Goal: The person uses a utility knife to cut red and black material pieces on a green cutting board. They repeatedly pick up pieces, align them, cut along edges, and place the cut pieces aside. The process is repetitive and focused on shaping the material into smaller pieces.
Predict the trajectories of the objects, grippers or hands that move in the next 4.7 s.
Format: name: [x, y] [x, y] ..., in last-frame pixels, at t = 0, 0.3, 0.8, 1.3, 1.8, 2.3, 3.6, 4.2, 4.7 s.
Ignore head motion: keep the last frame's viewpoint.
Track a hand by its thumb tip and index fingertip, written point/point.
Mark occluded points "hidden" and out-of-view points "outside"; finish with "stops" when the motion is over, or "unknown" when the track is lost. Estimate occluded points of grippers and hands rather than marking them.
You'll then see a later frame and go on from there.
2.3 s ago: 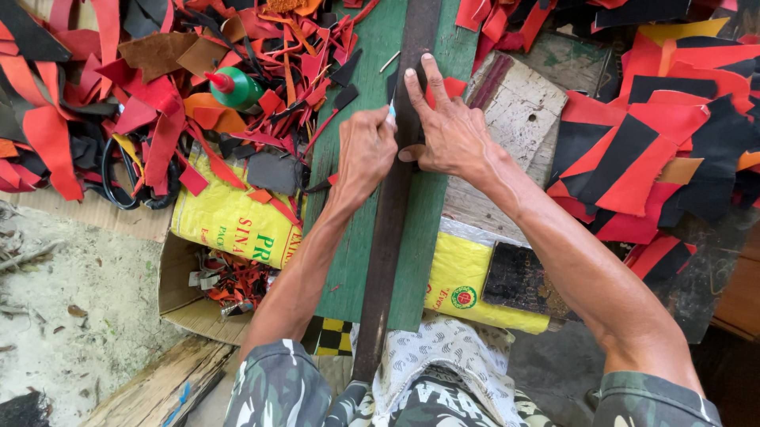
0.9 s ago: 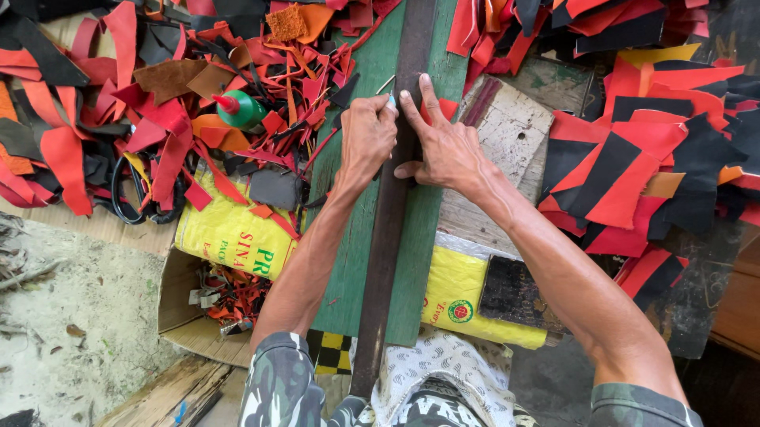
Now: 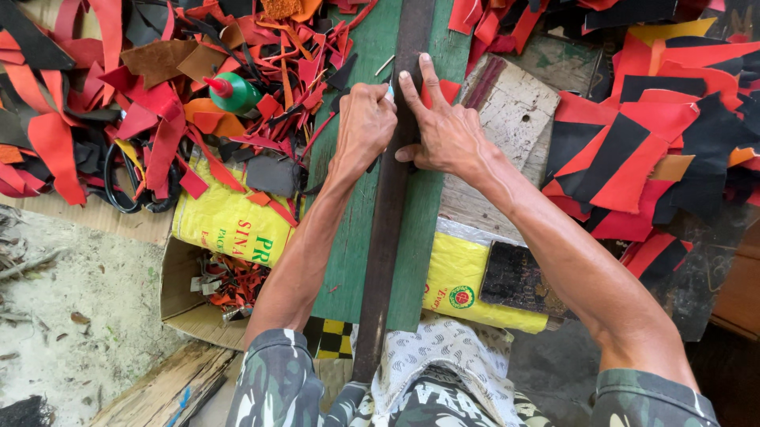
light blue utility knife: [389, 94] [387, 113] [384, 142] [370, 147] [389, 84] [391, 85] [383, 143] [383, 148] [378, 135]
left hand: [384, 92]/[390, 95] [382, 111]/[387, 110] [381, 149]/[385, 143] [371, 151]/[377, 139] [389, 81]/[395, 89] [389, 79]/[389, 97] [379, 146]/[383, 142] [380, 154]/[381, 160] [380, 138]/[382, 128]
right hand: [406, 162]/[406, 74] [407, 163]/[407, 74] [405, 160]/[406, 71] [403, 161]/[407, 72] [407, 164]/[406, 72] [407, 161]/[405, 72] [405, 157]/[400, 72] [407, 158]/[390, 82] [406, 156]/[402, 72]

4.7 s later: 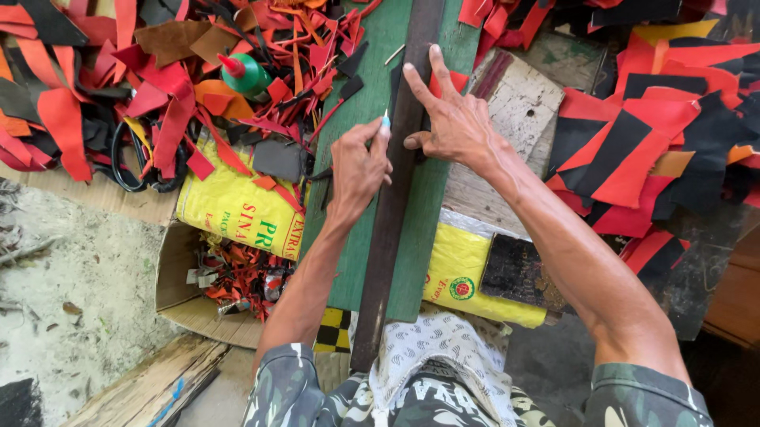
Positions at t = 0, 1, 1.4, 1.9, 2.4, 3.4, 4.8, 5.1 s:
light blue utility knife: [385, 125] [386, 147] [376, 131] [245, 128] [354, 284] [291, 243] [275, 259] [272, 257]
long dark metal ruler: [395, 184] [395, 184] [395, 184] [395, 184] [395, 184] [354, 162] stops
red and black material piece: [449, 85] [449, 85] [449, 85] [438, 96] [446, 82] outside hidden hidden
red and black T-shaped material piece: [608, 140] [608, 140] [608, 140] [608, 140] [608, 140] hidden [453, 103] [524, 109]
thin black offcut strip: [394, 83] [394, 83] [394, 83] [212, 66] [186, 107] stops
left hand: [387, 127]/[389, 118] [388, 141]/[387, 146] [394, 136]/[374, 134] [265, 119]/[257, 125] [369, 287]/[349, 290] [316, 248]/[305, 257] [303, 262]/[289, 261] [301, 258]/[286, 260]
right hand: [411, 148]/[411, 64] [410, 146]/[411, 62] [409, 145]/[435, 58] [418, 128]/[451, 59] [433, 104]/[460, 47] [482, 26]/[480, 1] [456, 158]/[470, 136] [501, 160]/[512, 143]

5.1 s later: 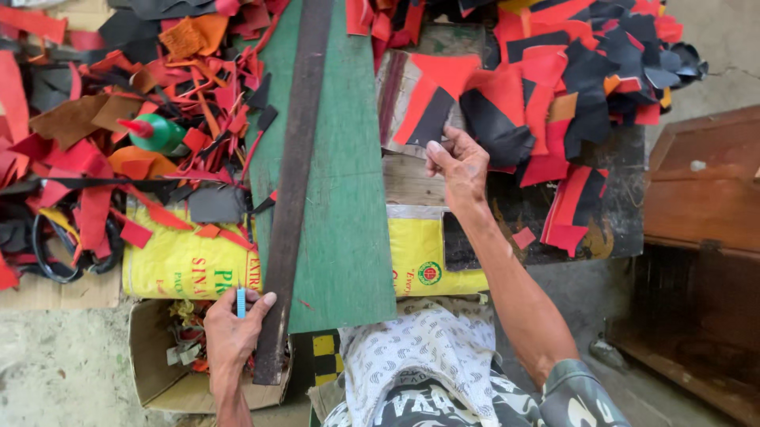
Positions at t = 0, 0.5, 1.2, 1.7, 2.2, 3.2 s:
light blue utility knife: [241, 302] [238, 302] [228, 276] [233, 253] [266, 321] [326, 305]
long dark metal ruler: [293, 184] [290, 181] [311, 177] [311, 177] [307, 196] [346, 177]
red and black T-shaped material piece: [433, 95] [435, 116] [436, 111] [367, 127] [365, 131] [352, 105]
left hand: [270, 295]/[257, 301] [266, 296]/[253, 302] [237, 274]/[247, 271] [223, 230]/[237, 236] [288, 316]/[262, 312] [344, 295]/[354, 306]
right hand: [429, 146]/[434, 128] [442, 159]/[449, 141] [456, 142]/[452, 126] [389, 170]/[387, 156] [390, 169]/[394, 148] [370, 146]/[372, 116]

